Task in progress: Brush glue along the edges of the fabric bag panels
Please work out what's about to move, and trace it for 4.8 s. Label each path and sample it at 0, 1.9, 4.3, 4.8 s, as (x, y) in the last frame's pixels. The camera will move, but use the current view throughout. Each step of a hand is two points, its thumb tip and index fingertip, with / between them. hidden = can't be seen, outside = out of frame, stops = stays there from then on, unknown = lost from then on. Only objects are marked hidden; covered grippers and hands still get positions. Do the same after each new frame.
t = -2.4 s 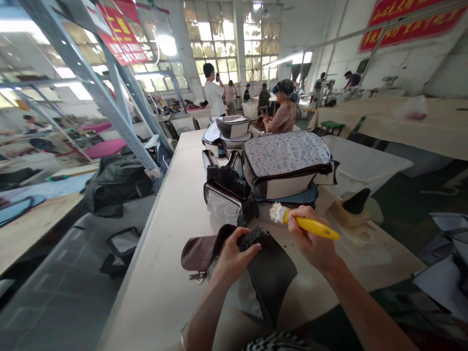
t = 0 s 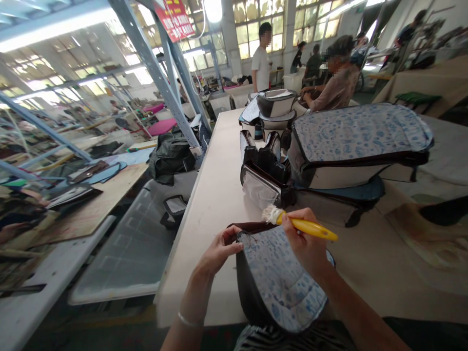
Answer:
yellow-handled glue brush: (300, 224) (403, 258) outside outside
dark bag with patterned lining and brown flap: (278, 275) (293, 283) hidden hidden
left hand: (243, 246)/(243, 237) (313, 243)/(316, 239) unknown
right hand: (286, 217)/(287, 219) (382, 251)/(376, 248) outside outside

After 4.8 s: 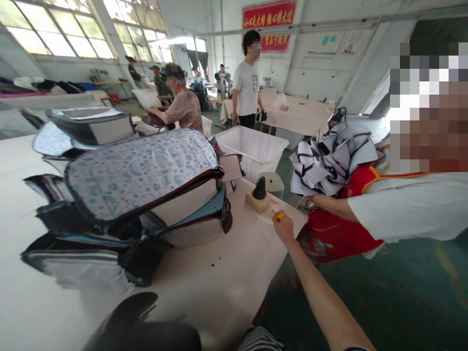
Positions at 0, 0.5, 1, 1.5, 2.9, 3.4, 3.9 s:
yellow-handled glue brush: (279, 214) (275, 223) (133, 330) outside hidden hidden (194, 343)
right hand: (277, 216)/(276, 217) (266, 223)/(267, 224) outside/(108, 346) outside unknown

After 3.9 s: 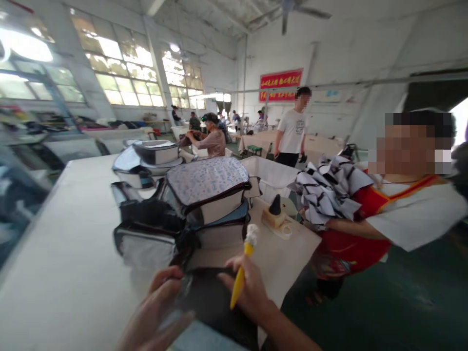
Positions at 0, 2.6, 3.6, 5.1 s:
yellow-handled glue brush: (243, 267) (244, 242) (184, 276) (152, 297)
dark bag with patterned lining and brown flap: (205, 312) (200, 305) (173, 329) outside
left hand: (195, 308)/(189, 299) (184, 295)/(175, 292) (172, 315)/(160, 318) outside
right hand: (221, 275)/(233, 273) (238, 243)/(236, 239) (174, 278)/(168, 280) (111, 350)/(121, 350)

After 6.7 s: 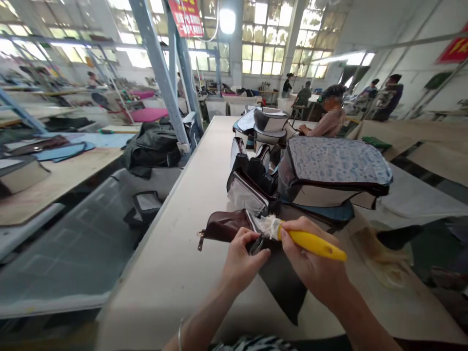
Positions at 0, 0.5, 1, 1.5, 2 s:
yellow-handled glue brush: (302, 239) (306, 232) (274, 238) (238, 253) (244, 242)
dark bag with patterned lining and brown flap: (265, 258) (264, 260) (237, 278) (233, 281) (240, 275)
left hand: (268, 250)/(265, 244) (265, 255)/(263, 250) (208, 277)/(208, 266) (204, 283)/(201, 271) (217, 270)/(215, 258)
right hand: (282, 232)/(280, 231) (285, 226)/(285, 226) (261, 239)/(260, 239) (223, 254)/(222, 253) (231, 241)/(231, 240)

